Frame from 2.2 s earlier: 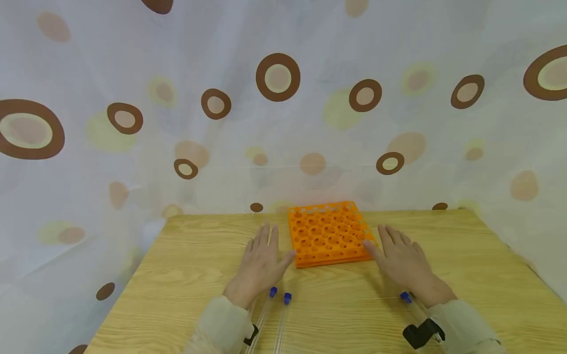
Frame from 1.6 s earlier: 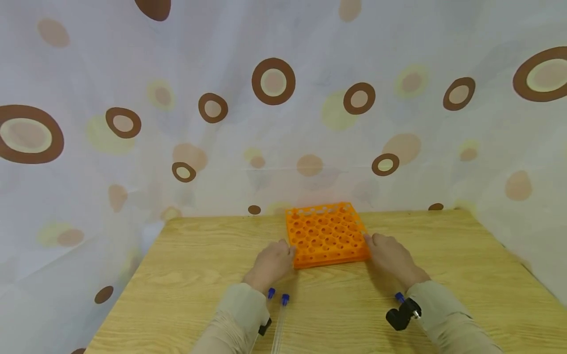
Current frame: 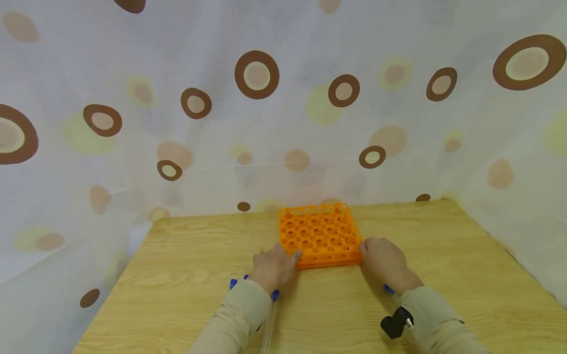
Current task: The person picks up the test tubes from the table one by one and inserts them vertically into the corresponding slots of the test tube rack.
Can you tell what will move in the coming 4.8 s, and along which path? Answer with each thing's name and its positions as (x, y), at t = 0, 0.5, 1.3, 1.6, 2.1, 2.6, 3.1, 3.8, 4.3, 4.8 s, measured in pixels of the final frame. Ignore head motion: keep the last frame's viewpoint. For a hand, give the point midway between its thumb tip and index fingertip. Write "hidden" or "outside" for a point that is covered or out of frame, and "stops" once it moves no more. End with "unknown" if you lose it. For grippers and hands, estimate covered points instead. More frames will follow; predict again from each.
orange test tube rack: (320, 236) (322, 245) (325, 258) (327, 261) (327, 262) (328, 266) (328, 266) (326, 269) stops
left hand: (296, 251) (295, 266) (297, 284) (297, 287) (286, 286) (289, 291) (299, 283) (299, 289) stops
right hand: (367, 250) (373, 264) (380, 281) (383, 287) (382, 284) (385, 293) stops

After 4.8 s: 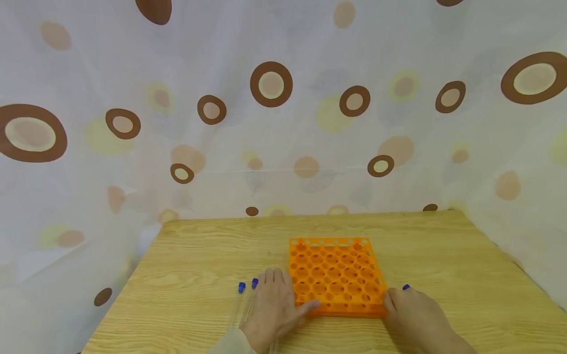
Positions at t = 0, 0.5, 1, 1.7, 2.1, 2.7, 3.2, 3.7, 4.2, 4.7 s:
clear test tube with blue cap: (408, 290) (408, 290) (408, 290) (408, 290) (434, 313) (432, 312) (428, 297) (418, 280) (403, 269) (396, 267)
right hand: (392, 302) (394, 289) (422, 281) (420, 295) (418, 296) (419, 292) (419, 274) (413, 257) (409, 251) (406, 250)

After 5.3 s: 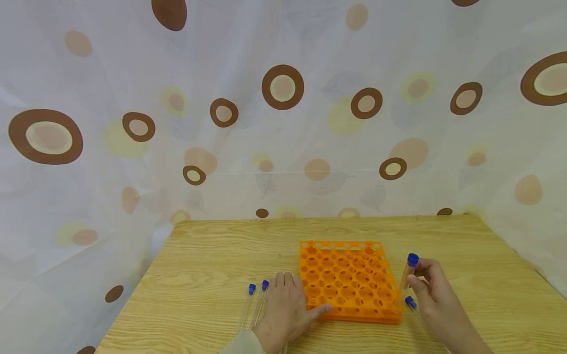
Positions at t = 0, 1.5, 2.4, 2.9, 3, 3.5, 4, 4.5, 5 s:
right hand: (411, 267) (416, 276) (441, 282) (430, 301) (428, 302) (423, 310) (421, 314) (422, 313) (424, 299)

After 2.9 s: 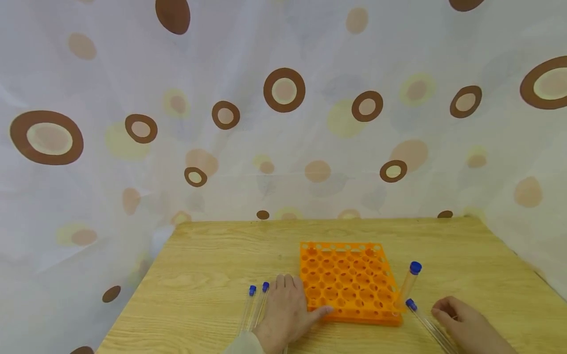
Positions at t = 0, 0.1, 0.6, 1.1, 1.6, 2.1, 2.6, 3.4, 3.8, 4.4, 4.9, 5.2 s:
clear test tube with blue cap: (435, 332) (435, 332) (435, 332) (433, 332) (434, 331) (433, 323) (431, 308) (421, 275) (419, 265) (410, 268) (401, 271) (399, 273)
right hand: (431, 304) (429, 305) (424, 313) (422, 317) (423, 316) (424, 302) (422, 279) (424, 259) (424, 254) (415, 258) (406, 259) (403, 259)

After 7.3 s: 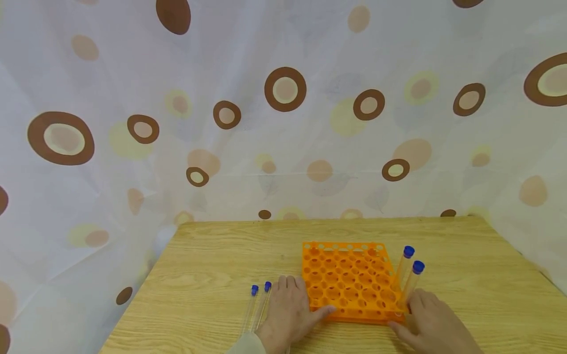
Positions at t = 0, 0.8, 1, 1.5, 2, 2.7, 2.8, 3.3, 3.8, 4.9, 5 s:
clear test tube with blue cap: hidden hidden hidden (292, 332) (292, 332) (292, 332) (292, 332) (293, 329) (291, 322) (317, 299) (321, 292)
left hand: (321, 297) (322, 297) (322, 299) (319, 301) (302, 302) (298, 321) (298, 322) (299, 323) (299, 314) (329, 282) (333, 277)

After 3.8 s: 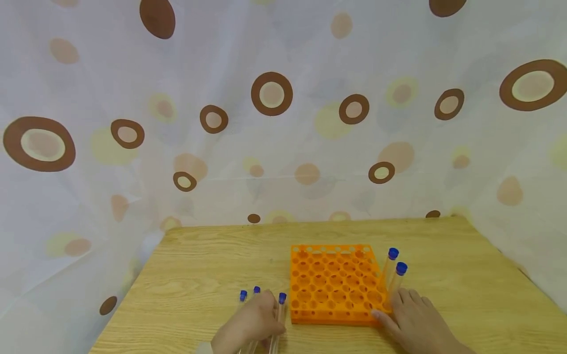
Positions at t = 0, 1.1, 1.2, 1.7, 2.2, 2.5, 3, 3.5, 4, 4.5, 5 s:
clear test tube with blue cap: (277, 326) (303, 303) (306, 295) (331, 275) (353, 258) (365, 251) (374, 250) (377, 257) stops
left hand: (287, 318) (316, 284) (320, 280) (342, 265) (360, 247) (371, 239) (380, 239) (384, 247) (385, 252) (382, 254) (362, 246)

